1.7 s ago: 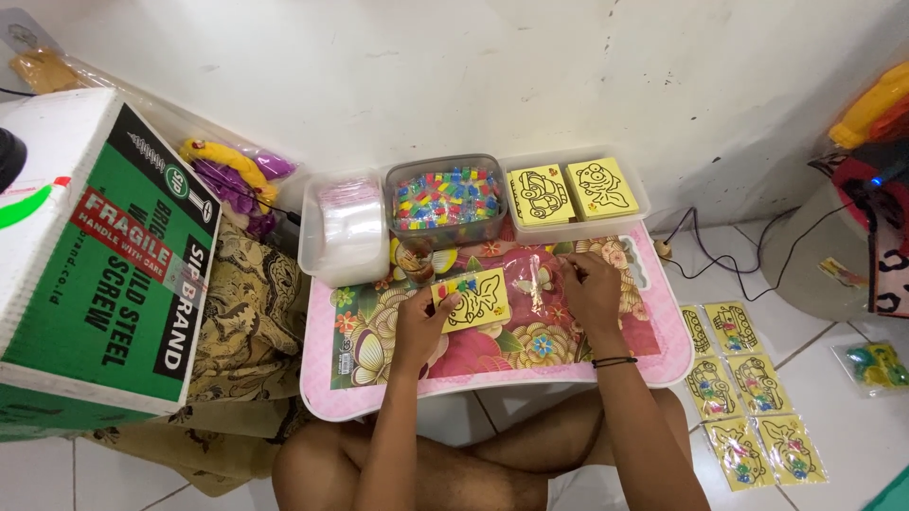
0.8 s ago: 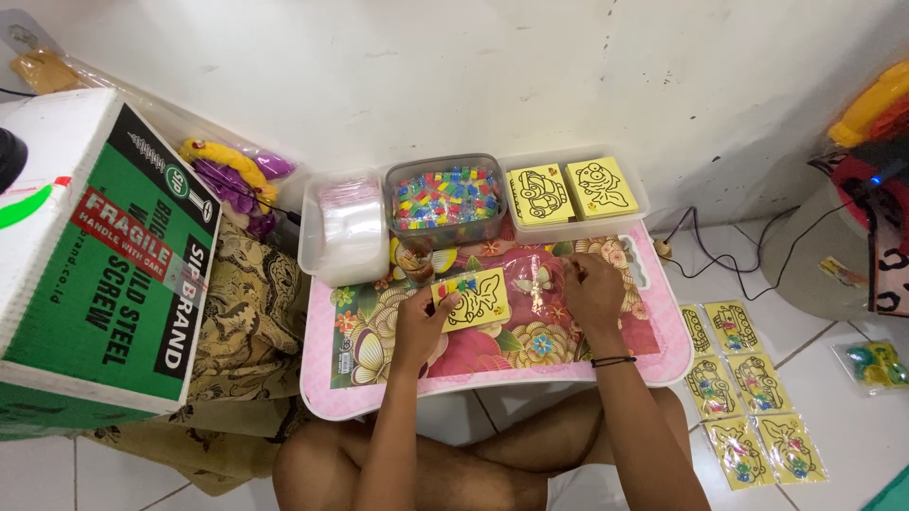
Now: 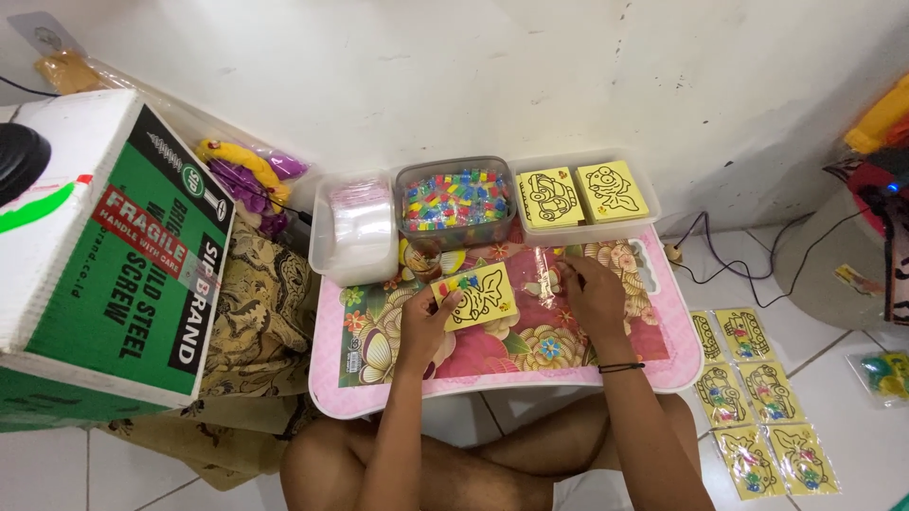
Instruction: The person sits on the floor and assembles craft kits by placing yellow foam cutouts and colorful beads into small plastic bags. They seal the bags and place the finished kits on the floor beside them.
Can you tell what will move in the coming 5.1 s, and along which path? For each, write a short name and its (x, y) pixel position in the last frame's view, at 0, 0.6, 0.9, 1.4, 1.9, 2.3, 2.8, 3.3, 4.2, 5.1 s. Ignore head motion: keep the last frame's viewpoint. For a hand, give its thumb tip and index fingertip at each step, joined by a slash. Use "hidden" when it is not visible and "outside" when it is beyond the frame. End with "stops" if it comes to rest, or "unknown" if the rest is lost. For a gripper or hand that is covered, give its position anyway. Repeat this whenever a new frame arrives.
yellow fish card with colorful bead packet: (474, 295) (470, 291) (470, 291) (485, 298) (518, 299) (514, 301) stops
small clear plastic bag: (537, 277) (524, 271) (524, 268) (527, 281) (563, 302) (564, 298) (558, 293) (546, 296) (542, 299) (537, 304)
left hand: (459, 293)/(458, 291) (455, 286)/(456, 289) (456, 287)/(456, 290) (469, 294)/(468, 296) (501, 287)/(500, 284) (513, 300)/(502, 291) (511, 299)/(493, 287) (508, 297)/(492, 285) (510, 298)/(496, 287) (510, 301)/(500, 291)
right hand: (561, 267)/(560, 263) (549, 281)/(545, 271) (551, 278)/(555, 270) (543, 297)/(546, 285) (544, 302)/(535, 294) (539, 304)/(537, 291) (540, 299)/(541, 287) (542, 298)/(537, 296) (551, 305)/(532, 294) (543, 308)/(526, 302)

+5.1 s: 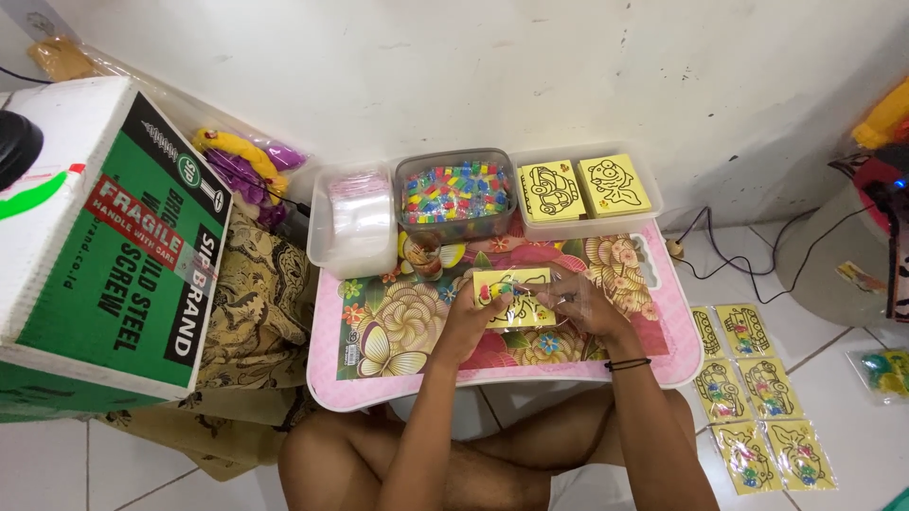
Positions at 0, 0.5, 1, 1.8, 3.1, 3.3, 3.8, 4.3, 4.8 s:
yellow fish card with colorful bead packet: (513, 297) (513, 296) (512, 297) (514, 293) (498, 280) (498, 280) (503, 281) (527, 322) (522, 311)
small clear plastic bag: (538, 297) (534, 296) (532, 297) (525, 292) (502, 278) (501, 279) (505, 281) (527, 320) (522, 311)
left hand: (511, 293)/(501, 283) (512, 291)/(502, 281) (510, 291)/(500, 280) (511, 290)/(501, 279) (495, 285)/(484, 273) (494, 285)/(484, 272) (498, 286)/(491, 273) (512, 289)/(509, 279) (499, 282)/(501, 279)
right hand: (544, 301)/(527, 295) (547, 296)/(533, 298) (546, 303)/(533, 304) (550, 287)/(534, 286) (534, 288)/(549, 234) (533, 294)/(533, 244) (543, 292)/(512, 282) (557, 284)/(532, 309) (543, 281)/(537, 270)

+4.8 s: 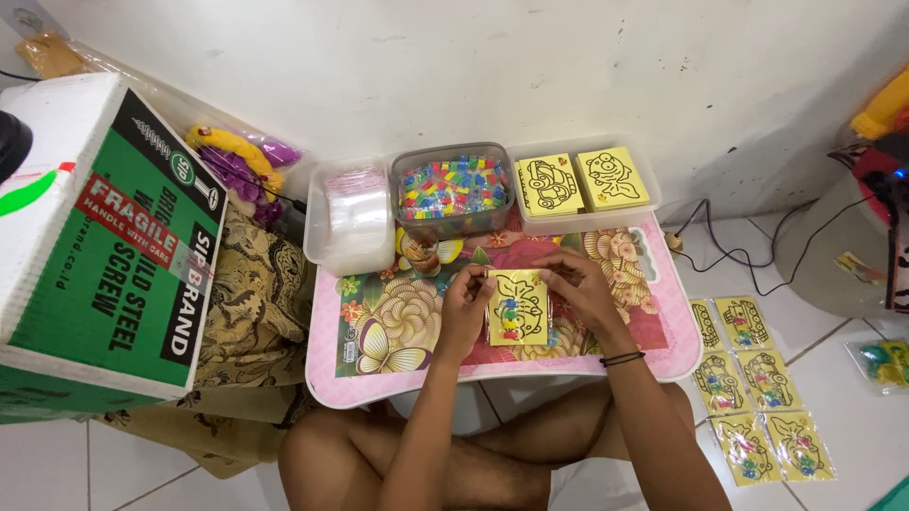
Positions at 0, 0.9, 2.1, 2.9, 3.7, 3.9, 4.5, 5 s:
yellow fish card with colorful bead packet: (517, 307) (522, 307) (519, 297) (519, 291) (532, 279) (535, 280) (531, 281) (528, 282)
small clear plastic bag: (517, 307) (522, 306) (519, 297) (519, 291) (532, 279) (535, 280) (531, 281) (528, 282)
left hand: (494, 278)/(496, 275) (493, 275)/(494, 285) (483, 270)/(491, 272) (492, 276)/(490, 278) (498, 292)/(500, 283) (502, 295)/(505, 287) (495, 291)/(501, 284) (494, 284)/(499, 288)
right hand: (538, 276)/(532, 265) (546, 270)/(552, 278) (544, 270)/(546, 272) (546, 272)/(545, 275) (557, 256)/(555, 263) stops

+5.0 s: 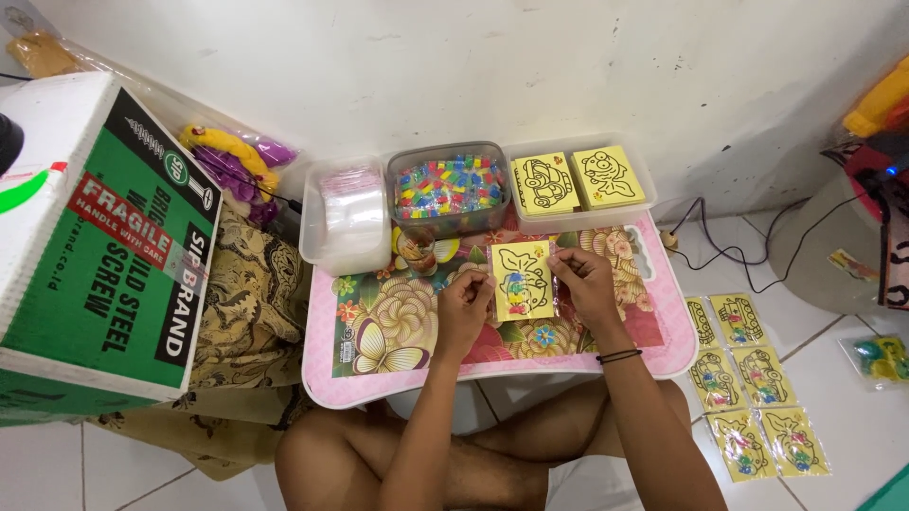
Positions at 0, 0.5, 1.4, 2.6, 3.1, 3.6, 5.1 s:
yellow fish card with colorful bead packet: (523, 281) (523, 283) (527, 284) (623, 292) (792, 441) (759, 473) (761, 492)
small clear plastic bag: (523, 281) (523, 283) (527, 284) (623, 292) (792, 441) (759, 473) (761, 492)
left hand: (489, 283)/(494, 287) (497, 283)/(499, 291) (496, 283)/(501, 296) (491, 286)/(497, 296) (493, 292)/(492, 301) (504, 292)/(501, 300) (519, 289)/(515, 299)
right hand: (548, 258)/(548, 264) (546, 258)/(547, 266) (555, 257)/(561, 267) (646, 267)/(645, 268) (826, 431)/(821, 434) (779, 459)/(774, 460) (784, 475)/(785, 484)

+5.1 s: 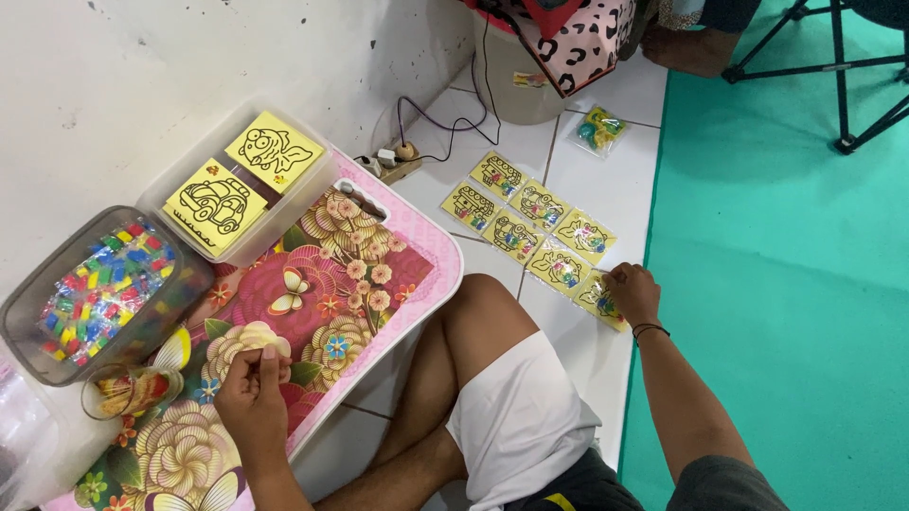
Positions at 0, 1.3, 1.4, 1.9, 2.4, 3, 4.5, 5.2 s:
yellow fish card with colorful bead packet: (604, 301) (603, 300) (603, 300) (602, 301) (603, 302) (603, 303) (606, 397) hidden
small clear plastic bag: (604, 301) (603, 300) (603, 300) (602, 301) (603, 302) (603, 303) (606, 397) hidden
left hand: (272, 351)/(279, 359) (271, 354)/(278, 361) (271, 353)/(278, 361) (271, 354)/(279, 361) (271, 354)/(277, 361) (271, 352)/(279, 360) (268, 355)/(297, 357) (180, 387)/(189, 392)
right hand: (608, 277)/(612, 282) (574, 299)/(575, 281) (574, 300)/(575, 281) (573, 299)/(580, 275) (577, 301)/(593, 266) (581, 301)/(592, 268) (294, 315)/(274, 308) (277, 328)/(273, 317)

